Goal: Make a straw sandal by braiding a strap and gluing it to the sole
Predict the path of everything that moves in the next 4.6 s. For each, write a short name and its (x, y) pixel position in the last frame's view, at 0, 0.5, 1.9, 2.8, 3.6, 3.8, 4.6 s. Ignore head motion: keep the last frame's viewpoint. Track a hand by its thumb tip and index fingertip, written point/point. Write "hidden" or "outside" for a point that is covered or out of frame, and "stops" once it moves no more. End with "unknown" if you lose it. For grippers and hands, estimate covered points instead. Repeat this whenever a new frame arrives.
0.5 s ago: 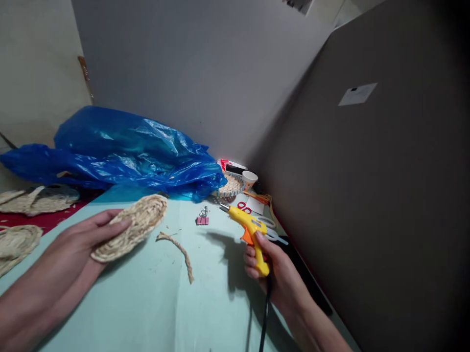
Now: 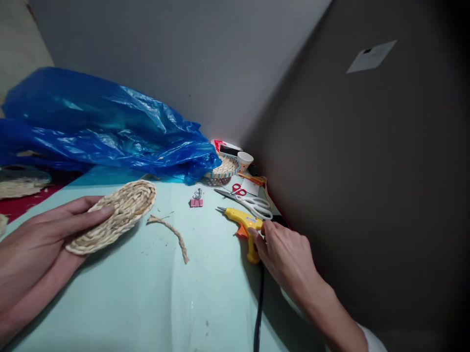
woven straw sandal sole: (114, 217) hidden (162, 293) (165, 295) (174, 292) (175, 288) (153, 263)
short braided straw strap: (173, 231) (180, 220) (174, 209) (157, 220) (175, 243) (171, 256) (189, 285)
right hand: (249, 229)/(255, 241) (191, 232)/(194, 237) (163, 248)/(180, 240) (169, 251)/(180, 251) (183, 252)/(187, 254) (183, 252)/(185, 253) (180, 268)/(177, 262)

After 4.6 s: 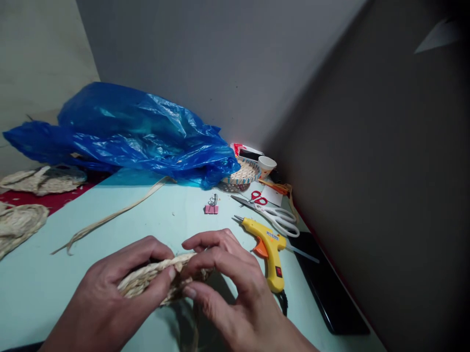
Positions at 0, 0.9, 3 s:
woven straw sandal sole: (158, 277) (187, 270) (175, 282)
short braided straw strap: (194, 313) (200, 299) (186, 266)
left hand: (176, 263)/(173, 278) (185, 267)/(182, 250) (158, 265)/(168, 256)
right hand: (184, 290)/(180, 283) (198, 258)/(197, 247) (200, 278)/(202, 274)

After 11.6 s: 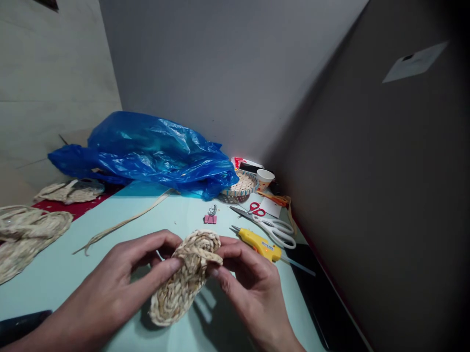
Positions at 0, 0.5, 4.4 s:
short braided straw strap: (201, 254) (188, 280) (171, 268)
left hand: (185, 257)/(190, 252) (178, 257)/(173, 271) (194, 255)/(184, 270)
right hand: (208, 266)/(209, 264) (202, 280)/(209, 255) (228, 255)/(226, 250)

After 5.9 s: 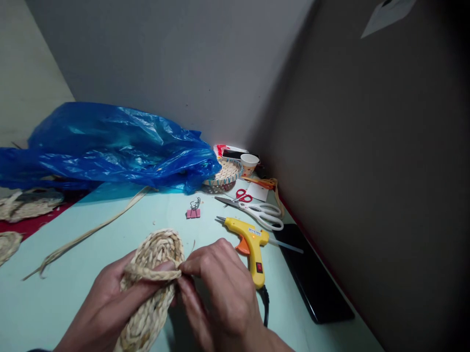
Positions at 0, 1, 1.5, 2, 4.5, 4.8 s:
woven straw sandal sole: (151, 291) (141, 280) (129, 275) (116, 271) hidden hidden
short braided straw strap: (151, 274) (143, 263) (132, 254) (119, 244) hidden hidden
left hand: (176, 285)/(167, 259) (172, 262)/(164, 254) unknown
right hand: (186, 274)/(180, 285) (186, 265)/(178, 270) (287, 216)/(279, 223) (260, 218)/(262, 210) unknown

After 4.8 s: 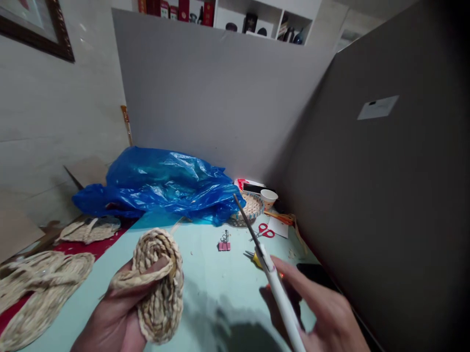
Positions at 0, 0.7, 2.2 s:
woven straw sandal sole: hidden (177, 320) (198, 318)
short braided straw strap: hidden (182, 285) (202, 296)

